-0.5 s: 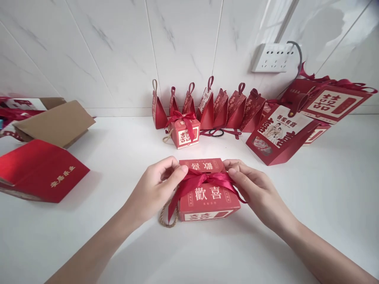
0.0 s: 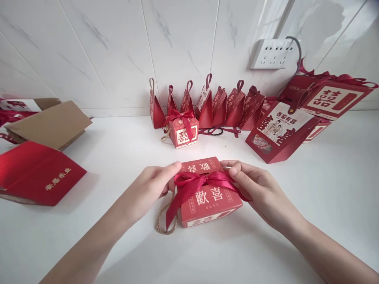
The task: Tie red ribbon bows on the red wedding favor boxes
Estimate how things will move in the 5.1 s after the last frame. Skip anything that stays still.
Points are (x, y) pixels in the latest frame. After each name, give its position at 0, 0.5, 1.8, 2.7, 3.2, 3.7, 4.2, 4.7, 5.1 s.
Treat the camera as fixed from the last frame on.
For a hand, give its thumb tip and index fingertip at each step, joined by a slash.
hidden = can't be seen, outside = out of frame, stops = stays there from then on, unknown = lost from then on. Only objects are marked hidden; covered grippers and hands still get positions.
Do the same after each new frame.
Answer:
red favor box with ribbon bow: (207, 192) (205, 191) (211, 186) (208, 177) (210, 179) (209, 172) (180, 156) (109, 145) (103, 144)
left hand: (182, 164)/(166, 188) (182, 178)/(172, 196) (186, 168)/(182, 171) (171, 211)/(170, 209) (204, 198)/(196, 205) (174, 175)/(175, 158) (178, 185)/(162, 146) (124, 153)/(86, 151) (143, 160)/(129, 137)
right hand: (228, 167)/(223, 178) (228, 167)/(222, 179) (219, 209)/(222, 148) (213, 197)/(231, 147) (212, 197)/(226, 146) (218, 195)/(230, 145) (219, 199)/(234, 147) (218, 181)/(217, 160) (221, 181)/(214, 172)

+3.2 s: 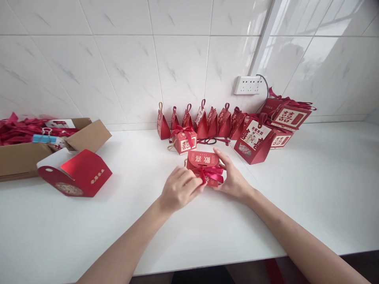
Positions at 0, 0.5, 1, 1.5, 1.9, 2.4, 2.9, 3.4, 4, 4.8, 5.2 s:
red favor box with ribbon bow: (205, 169) (205, 167) (185, 157) (131, 152) stops
red favor box with ribbon bow: (184, 140) (184, 140) (184, 140) (184, 140) (184, 140) (184, 140) (178, 157) (185, 174) (188, 171) (186, 177) (190, 183)
left hand: (202, 181)/(197, 186) (182, 169)/(182, 159) (185, 177)/(174, 150) (142, 158)/(115, 156) (159, 161)/(151, 145) (177, 175)/(179, 180) (162, 162)/(163, 163) (181, 187)/(171, 193) (174, 169)/(166, 173) (144, 150)/(137, 147) (177, 169)/(170, 174)
right hand: (208, 184)/(215, 149) (212, 183)/(217, 148) (212, 185)/(220, 150) (213, 176)/(212, 162) (215, 176)/(210, 170) (184, 163)/(200, 143) (182, 162)/(192, 139) (205, 155)/(203, 171) (205, 161)/(209, 168) (284, 147)/(261, 171) (201, 165)/(204, 172)

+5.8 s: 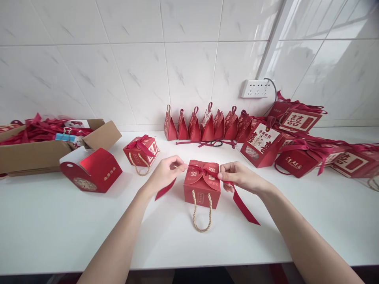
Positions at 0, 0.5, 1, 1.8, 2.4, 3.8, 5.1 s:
red favor box with ribbon bow: (202, 185) (201, 187) (203, 185) (203, 184) (203, 184) (215, 194) (215, 194)
left hand: (188, 166)/(184, 170) (184, 159)/(181, 161) (193, 166)/(185, 175) (191, 167)/(184, 175) (188, 172)/(179, 180) (201, 178)/(187, 182) (214, 163)/(210, 165)
right hand: (215, 177)/(227, 181) (225, 172)/(234, 180) (221, 172)/(229, 186) (219, 172)/(226, 185) (223, 177)/(231, 185) (210, 171)/(209, 167) (208, 175)/(207, 179)

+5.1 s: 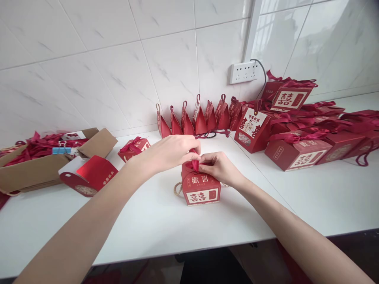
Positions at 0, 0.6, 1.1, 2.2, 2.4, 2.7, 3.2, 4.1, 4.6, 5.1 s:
left hand: (197, 155)/(195, 157) (195, 163)/(192, 166) (197, 164)/(200, 172) (191, 171)/(186, 180) (189, 177)/(185, 185) (185, 176)/(181, 186) (186, 177)/(182, 185) (183, 169)/(182, 171) (182, 167)/(190, 165) (179, 164)/(189, 168)
right hand: (196, 167)/(195, 171) (197, 164)/(196, 167) (196, 164)/(198, 167) (203, 170)/(201, 175) (207, 171)/(205, 179) (213, 170)/(209, 179) (216, 163)/(222, 171) (200, 159)/(202, 158) (198, 158)/(201, 157) (198, 161)/(201, 160)

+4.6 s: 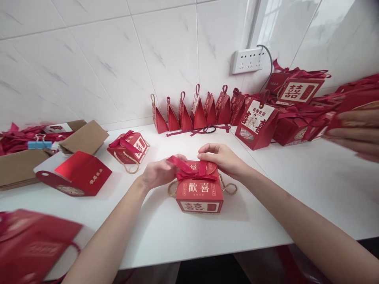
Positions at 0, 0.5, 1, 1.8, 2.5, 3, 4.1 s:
red favor box with ribbon bow: (199, 189) (200, 193) (201, 191) (203, 193) (203, 194) (204, 195) (193, 187)
left hand: (178, 166)/(187, 163) (174, 164)/(187, 167) (184, 154)/(185, 167) (184, 176)/(173, 193) (180, 177)/(170, 195) (180, 180)/(170, 197) (175, 180)/(176, 172)
right hand: (197, 156)/(200, 155) (196, 159)/(200, 158) (204, 146)/(202, 154) (218, 183)/(216, 181) (216, 175)/(222, 177) (221, 176)/(235, 177) (214, 184)/(211, 164)

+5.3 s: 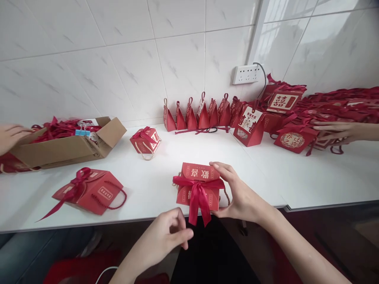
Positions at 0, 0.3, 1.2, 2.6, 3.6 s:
red favor box with ribbon bow: (199, 187) (202, 183) (140, 137) (152, 140) (152, 140)
left hand: (193, 231)/(183, 234) (166, 190)/(166, 193) (152, 148)/(126, 141) (191, 151)/(190, 142) (177, 142)/(182, 142)
right hand: (214, 205)/(213, 166) (216, 195)/(216, 164) (205, 170)/(203, 158) (239, 141)/(242, 137) (215, 157)/(205, 145)

